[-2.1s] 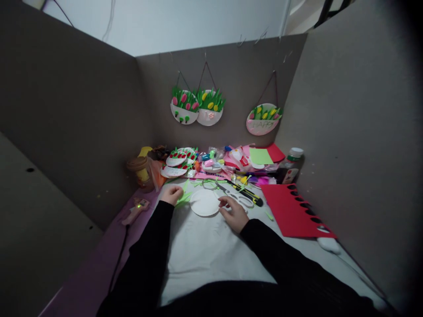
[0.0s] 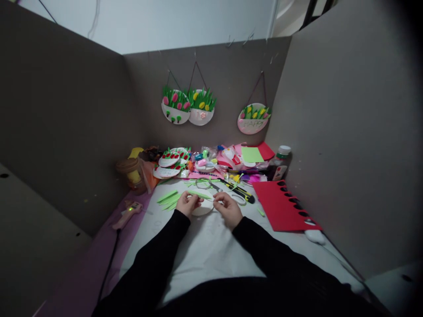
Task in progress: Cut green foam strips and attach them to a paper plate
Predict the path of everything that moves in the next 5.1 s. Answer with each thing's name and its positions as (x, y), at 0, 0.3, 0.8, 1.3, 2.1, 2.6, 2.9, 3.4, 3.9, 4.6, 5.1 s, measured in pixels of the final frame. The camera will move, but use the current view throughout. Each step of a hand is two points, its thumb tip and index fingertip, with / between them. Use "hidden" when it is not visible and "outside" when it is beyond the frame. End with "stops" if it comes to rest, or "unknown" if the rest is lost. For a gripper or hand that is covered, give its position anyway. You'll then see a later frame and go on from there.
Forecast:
light green foam strip: (200, 195) (201, 196) (210, 207) (207, 201) stops
left hand: (200, 194)/(195, 196) (199, 196)/(194, 196) (213, 209)/(210, 210) (206, 205)/(205, 201) (205, 206)/(206, 202) (206, 205)/(207, 202) (207, 205)/(207, 202) (205, 204)/(205, 200) (205, 205)/(206, 201) (209, 205)/(207, 202) (208, 205)/(203, 202)

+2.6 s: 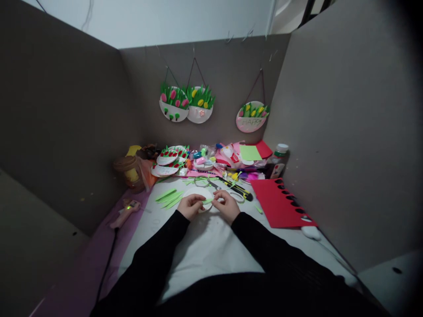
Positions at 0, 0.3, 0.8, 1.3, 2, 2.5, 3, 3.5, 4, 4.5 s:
light green foam strip: (207, 203) (208, 201) (207, 200) (207, 201) (208, 201) (207, 200) (210, 204) (209, 201) (213, 194) (213, 199)
left hand: (205, 203)/(206, 200) (205, 203)/(206, 200) (204, 202)/(204, 198) (204, 203)/(204, 199) (207, 203)/(206, 200) (207, 203)/(202, 200) (209, 207)/(205, 202) (207, 204)/(203, 201) (214, 196)/(208, 192) (212, 198)/(210, 194)

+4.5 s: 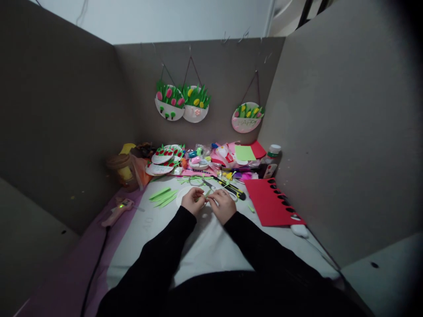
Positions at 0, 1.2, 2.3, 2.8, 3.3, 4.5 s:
light green foam strip: (206, 198) (201, 189) (213, 192) (209, 192) (208, 192) (204, 209)
left hand: (205, 197)/(203, 193) (199, 192)/(195, 189) (203, 194)/(203, 192) (204, 198)/(203, 194) (202, 197)/(203, 194) (178, 202)/(174, 195)
right hand: (209, 198)/(206, 199) (236, 183)/(234, 180) (217, 188)/(216, 188) (216, 188)/(218, 188) (214, 188)/(218, 188) (206, 198)/(208, 200)

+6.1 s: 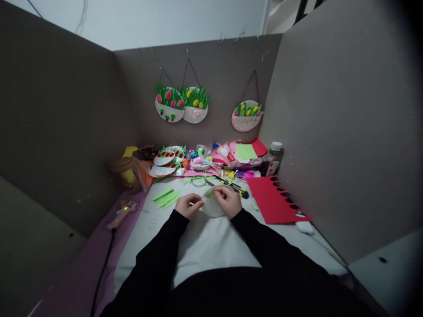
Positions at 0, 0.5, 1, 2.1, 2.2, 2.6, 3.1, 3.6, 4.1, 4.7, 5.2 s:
white paper plate: (213, 203) (213, 203) (216, 198) (200, 202) (199, 203) (197, 204) (202, 204) stops
light green foam strip: (210, 194) (209, 193) hidden (191, 195) (189, 199) stops
thin curled white tape strip: (198, 181) (198, 181) (198, 181) (198, 181) (198, 181) (198, 181) (194, 182) (194, 181) (211, 186) (208, 186) (212, 196)
left hand: (203, 202)/(202, 202) (203, 202)/(201, 203) (201, 202)/(205, 202) (185, 195)/(184, 202) (180, 193)/(178, 199) (171, 199)/(170, 199) (174, 197)/(173, 198) (179, 191)/(180, 192) (202, 189)/(204, 179) (199, 187)/(201, 186) (202, 189)/(207, 191)
right hand: (216, 192)/(213, 193) (215, 193)/(215, 184) (205, 209)/(202, 206) (210, 204)/(207, 193) (210, 204)/(206, 196) (207, 208)/(203, 206) (195, 187)/(195, 188) (198, 185)/(198, 186) (218, 191)/(217, 193) stops

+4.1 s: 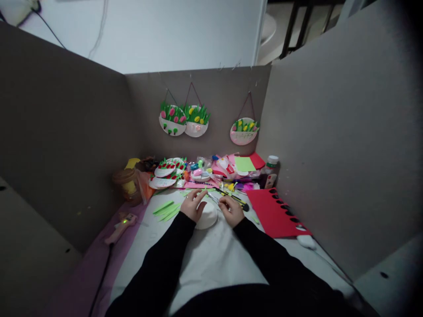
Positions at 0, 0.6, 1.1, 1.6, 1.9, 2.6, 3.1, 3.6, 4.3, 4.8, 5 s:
thin curled white tape strip: (213, 198) (209, 198) (213, 208) (213, 203) (213, 203) (213, 206) (214, 205) (214, 204) (213, 206) (214, 196) (213, 194)
left hand: (204, 200)/(206, 191) (201, 199)/(203, 198) (204, 201)/(209, 203) (208, 204)/(209, 210) (210, 208)/(212, 212) (210, 208)/(212, 212) (211, 209)/(213, 212) (211, 209)/(213, 213) (209, 209)/(211, 211) (183, 190)/(185, 192) (195, 197)/(195, 199)
right hand: (220, 203)/(218, 205) (218, 204)/(216, 202) (221, 204)/(216, 203) (219, 203)/(217, 198) (218, 204)/(216, 204) (217, 206)/(215, 204) (217, 205)/(217, 205) (218, 206)/(219, 207) (220, 206)/(219, 206) (223, 203)/(221, 204) (221, 203)/(220, 193)

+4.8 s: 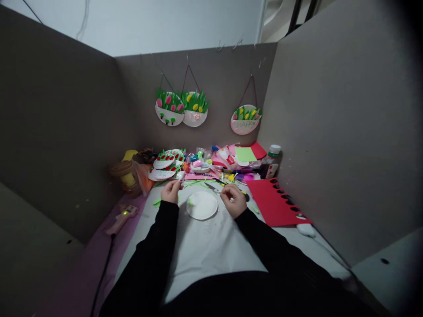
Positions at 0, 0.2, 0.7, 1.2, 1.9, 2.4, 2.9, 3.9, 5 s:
thin curled white tape strip: (213, 188) (212, 185) (220, 183) (217, 187) stops
light green foam strip: hidden hidden hidden (176, 198) (183, 187) (208, 199) stops
left hand: (182, 182)/(184, 184) (194, 189)/(194, 190) (172, 192)/(172, 192) (173, 203)/(170, 200) (182, 188)/(178, 191) (206, 203)/(201, 201) (202, 201)/(197, 197) (202, 201)/(199, 200) (182, 192)/(182, 190)
right hand: (222, 194)/(221, 195) (221, 194)/(219, 185) (224, 190)/(223, 186) (223, 193)/(220, 184) (218, 195)/(216, 188) (214, 198)/(216, 188) (215, 196)/(217, 188) (218, 194)/(218, 190) (218, 193)/(219, 189)

